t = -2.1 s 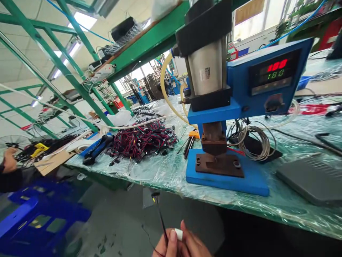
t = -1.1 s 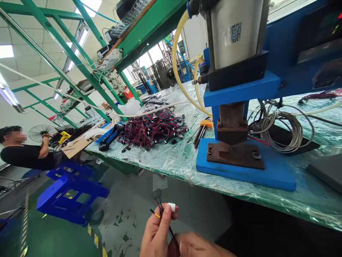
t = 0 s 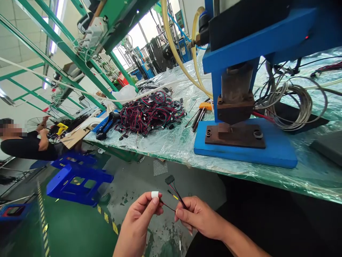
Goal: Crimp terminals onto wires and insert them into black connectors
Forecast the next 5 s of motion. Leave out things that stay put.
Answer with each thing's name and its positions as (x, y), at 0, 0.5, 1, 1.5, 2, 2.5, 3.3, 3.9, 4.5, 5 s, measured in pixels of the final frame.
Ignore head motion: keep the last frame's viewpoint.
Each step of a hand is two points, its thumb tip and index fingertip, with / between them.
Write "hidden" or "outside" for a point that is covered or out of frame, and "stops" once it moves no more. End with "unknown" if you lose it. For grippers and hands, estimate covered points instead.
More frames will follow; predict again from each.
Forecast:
red and black wire harness with black connector and white tag: (178, 201) (179, 203) (180, 204) (181, 203) (181, 203) (182, 202) (182, 196) (183, 197) (183, 195) (186, 195)
left hand: (157, 198)/(162, 197) (160, 198)/(160, 194) (166, 198)/(168, 198) (166, 199)/(167, 197) (168, 194)/(167, 191) (168, 193)/(169, 191) (168, 196)/(168, 203) (167, 192)/(165, 208) (177, 198)/(178, 200) (182, 203)/(180, 215)
right hand: (176, 211)/(176, 222) (176, 209)/(177, 221) (176, 210)/(178, 219) (177, 208)/(180, 215) (177, 209)/(178, 217) (179, 206)/(180, 214) (181, 191)/(177, 201) (180, 197)/(176, 204) (178, 198)/(180, 209) (181, 195)/(184, 201)

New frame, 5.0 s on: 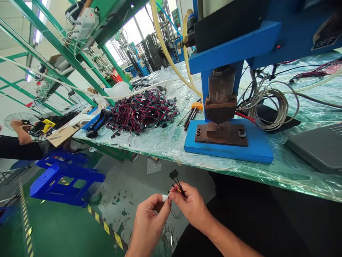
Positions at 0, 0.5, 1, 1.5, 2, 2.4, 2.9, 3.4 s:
red and black wire harness with black connector and white tag: (176, 191) (183, 191) (229, 177) (251, 159) (226, 154) (223, 151) (221, 150) (222, 157)
right hand: (170, 192)/(174, 197) (177, 186)/(174, 194) (220, 168)/(213, 174) (260, 148)/(266, 177) (237, 151)/(219, 132) (237, 151)/(218, 128) (230, 143)/(217, 130) (230, 145)/(221, 130)

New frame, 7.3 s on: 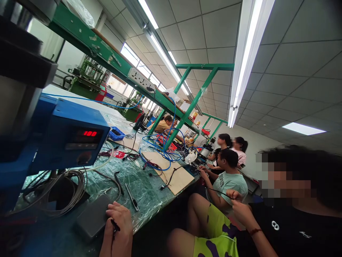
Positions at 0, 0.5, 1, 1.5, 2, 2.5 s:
red and black wire harness with black connector and white tag: (114, 226) (116, 224) (112, 225) outside outside outside
right hand: (217, 183)/(214, 173) (198, 196)/(196, 185) (106, 226)/(103, 218) (109, 225)/(105, 216) (109, 224)/(106, 216) (110, 229)/(104, 222)

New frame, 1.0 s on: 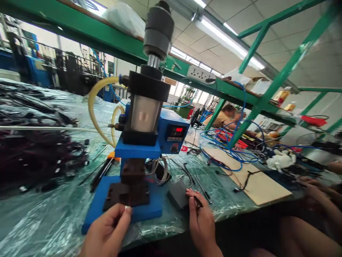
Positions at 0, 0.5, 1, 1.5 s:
red and black wire harness with black connector and white tag: (197, 203) (152, 247) (157, 256) (157, 256)

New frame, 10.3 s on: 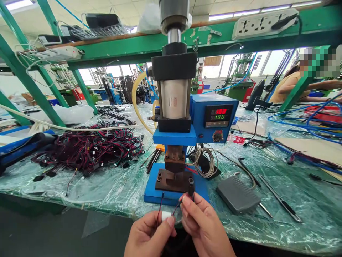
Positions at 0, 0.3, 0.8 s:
red and black wire harness with black connector and white tag: (177, 207) (181, 202) (178, 192)
left hand: (173, 215)/(173, 233) (174, 191)/(173, 206) (175, 184)/(174, 197)
right hand: (185, 196)/(183, 204) (193, 190)/(195, 216) (186, 195)/(176, 178)

